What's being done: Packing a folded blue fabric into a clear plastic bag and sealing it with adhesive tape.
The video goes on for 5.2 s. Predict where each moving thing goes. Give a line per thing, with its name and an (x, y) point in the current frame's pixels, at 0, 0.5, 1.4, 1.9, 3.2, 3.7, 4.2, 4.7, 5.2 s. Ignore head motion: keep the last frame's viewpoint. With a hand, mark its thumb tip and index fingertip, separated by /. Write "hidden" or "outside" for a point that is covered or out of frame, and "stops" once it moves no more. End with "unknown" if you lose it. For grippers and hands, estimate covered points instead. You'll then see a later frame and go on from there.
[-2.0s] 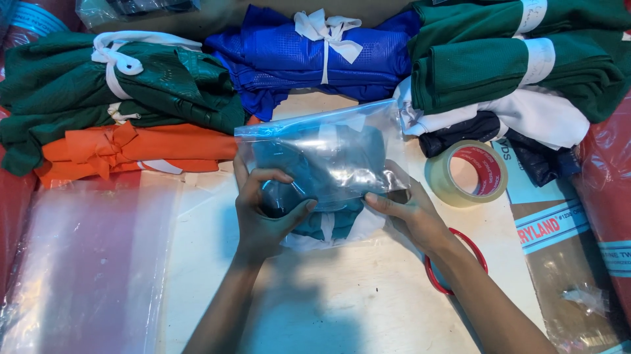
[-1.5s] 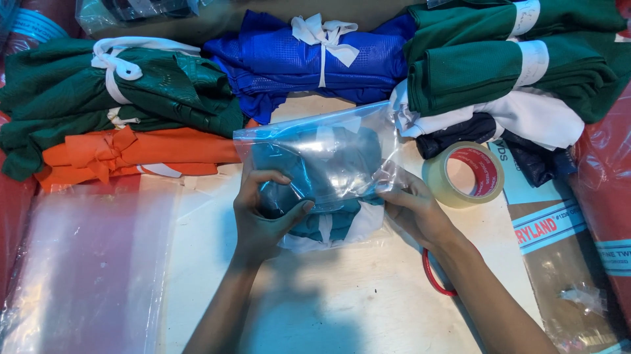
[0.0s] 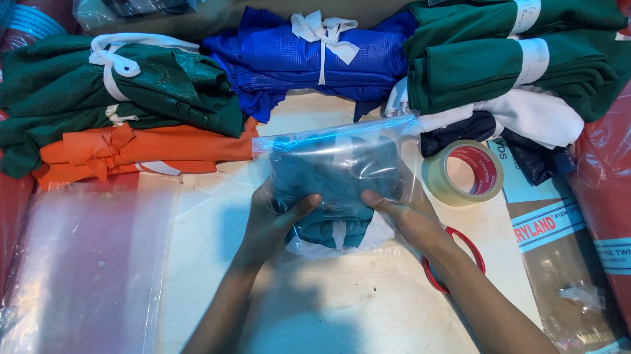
clear plastic bag with folded teal-blue fabric: (336, 188) (336, 188) (333, 190) (338, 179) (349, 189) (315, 184) (342, 189) (338, 197) (343, 200)
left hand: (323, 192)/(307, 155) (321, 193)/(307, 157) (269, 166)/(287, 163) (330, 202)/(287, 145) (325, 208)/(257, 153) (283, 191)/(290, 160) (299, 196)/(287, 152) (304, 190)/(288, 154) (300, 187)/(300, 162)
right hand: (351, 189)/(383, 153) (349, 191)/(375, 149) (364, 182)/(360, 158) (357, 199)/(370, 170) (368, 215)/(357, 158) (383, 180)/(381, 142) (389, 168)/(385, 158) (378, 182)/(383, 145) (389, 168)/(381, 151)

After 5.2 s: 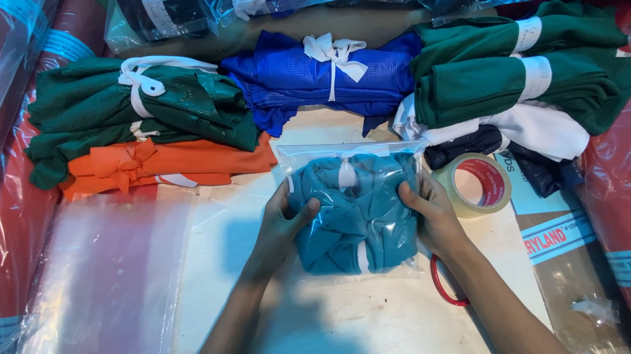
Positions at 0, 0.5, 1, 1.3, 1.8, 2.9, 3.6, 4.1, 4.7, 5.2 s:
clear plastic bag with folded teal-blue fabric: (355, 211) (355, 221) (356, 238) (360, 246) (357, 244) (355, 202) (352, 197) (357, 205) (352, 221) (362, 232)
left hand: (314, 198)/(313, 174) (304, 196)/(301, 167) (287, 182)/(305, 198) (290, 185)/(309, 206) (284, 183)/(306, 191) (310, 197)/(300, 166) (336, 218)/(308, 164) (341, 213)/(322, 174) (317, 212)/(308, 173) (314, 210)/(308, 174)
right hand: (399, 181)/(391, 165) (400, 183)/(392, 177) (400, 175)/(385, 180) (419, 165)/(397, 181) (393, 197)/(389, 161) (398, 186)/(398, 159) (381, 217)/(396, 164) (383, 205)/(393, 162) (413, 192)/(394, 167) (409, 185)/(408, 158)

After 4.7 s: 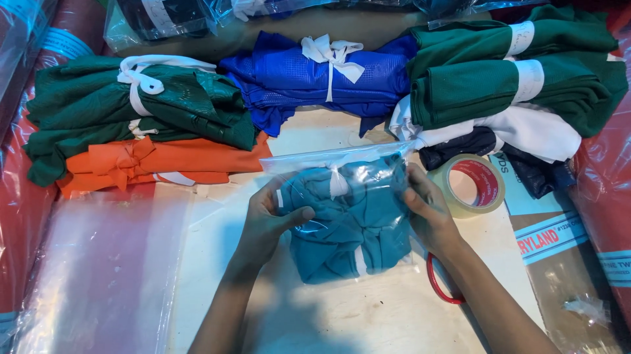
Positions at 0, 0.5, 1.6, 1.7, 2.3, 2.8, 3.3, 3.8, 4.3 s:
clear plastic bag with folded teal-blue fabric: (347, 218) (357, 229) (357, 244) (357, 242) (358, 243) (356, 245) (345, 224) (338, 219) (338, 220)
left hand: (313, 209)/(304, 171) (310, 207)/(304, 172) (306, 190)/(317, 191) (305, 185)/(315, 205) (296, 182)/(318, 192) (272, 175)/(315, 187) (306, 197)/(301, 167) (297, 192)/(290, 165) (298, 195)/(291, 166)
right hand: (407, 190)/(389, 166) (403, 183)/(403, 157) (396, 172)/(396, 187) (402, 167)/(394, 183) (427, 166)/(402, 178) (424, 168)/(397, 179) (421, 168)/(413, 147) (396, 178)/(393, 182) (406, 178)/(394, 182)

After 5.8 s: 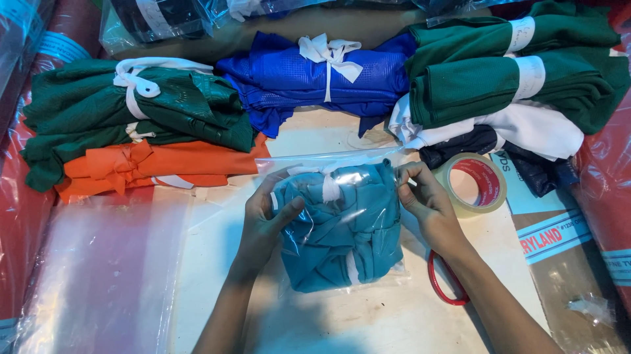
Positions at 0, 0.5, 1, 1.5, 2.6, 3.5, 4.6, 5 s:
clear plastic bag with folded teal-blue fabric: (340, 224) (338, 224) (337, 221) (339, 225) (357, 235) (352, 229) (358, 231) (352, 203)
left hand: (299, 198)/(294, 171) (301, 198)/(293, 169) (295, 198)/(288, 167) (303, 205)/(298, 168) (333, 223)/(314, 173) (303, 203)/(298, 172) (306, 203)/(306, 176) (276, 185)/(267, 160)
right hand: (401, 181)/(398, 186) (403, 183)/(402, 180) (408, 174)/(404, 169) (404, 178)/(402, 167) (408, 176)/(430, 147) (421, 176)/(405, 176) (417, 181)/(423, 162) (417, 200)/(388, 179)

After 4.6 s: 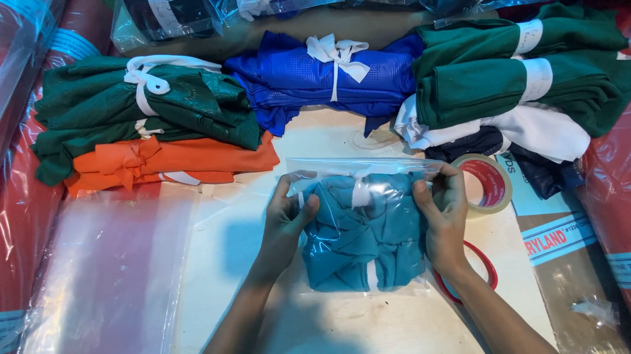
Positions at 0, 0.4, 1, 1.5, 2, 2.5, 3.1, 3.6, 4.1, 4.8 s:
clear plastic bag with folded teal-blue fabric: (364, 229) (359, 201) (345, 175) (383, 169) (362, 184) (353, 187) (349, 215) (350, 232) (356, 220) (350, 199)
left hand: (313, 200)/(313, 174) (284, 182)/(274, 158) (323, 238)/(327, 180) (318, 252)/(323, 162) (369, 215)/(335, 188) (323, 199)/(302, 158) (282, 198)/(314, 169) (317, 196)/(319, 190) (327, 195)/(323, 181) (307, 196)/(300, 191)
right hand: (424, 180)/(430, 161) (424, 199)/(394, 178) (399, 205)/(401, 203) (423, 166)/(397, 163) (364, 213)/(404, 166) (383, 214)/(395, 166) (431, 169)/(394, 174) (390, 187)/(379, 174) (393, 196)/(401, 155) (442, 176)/(460, 204)

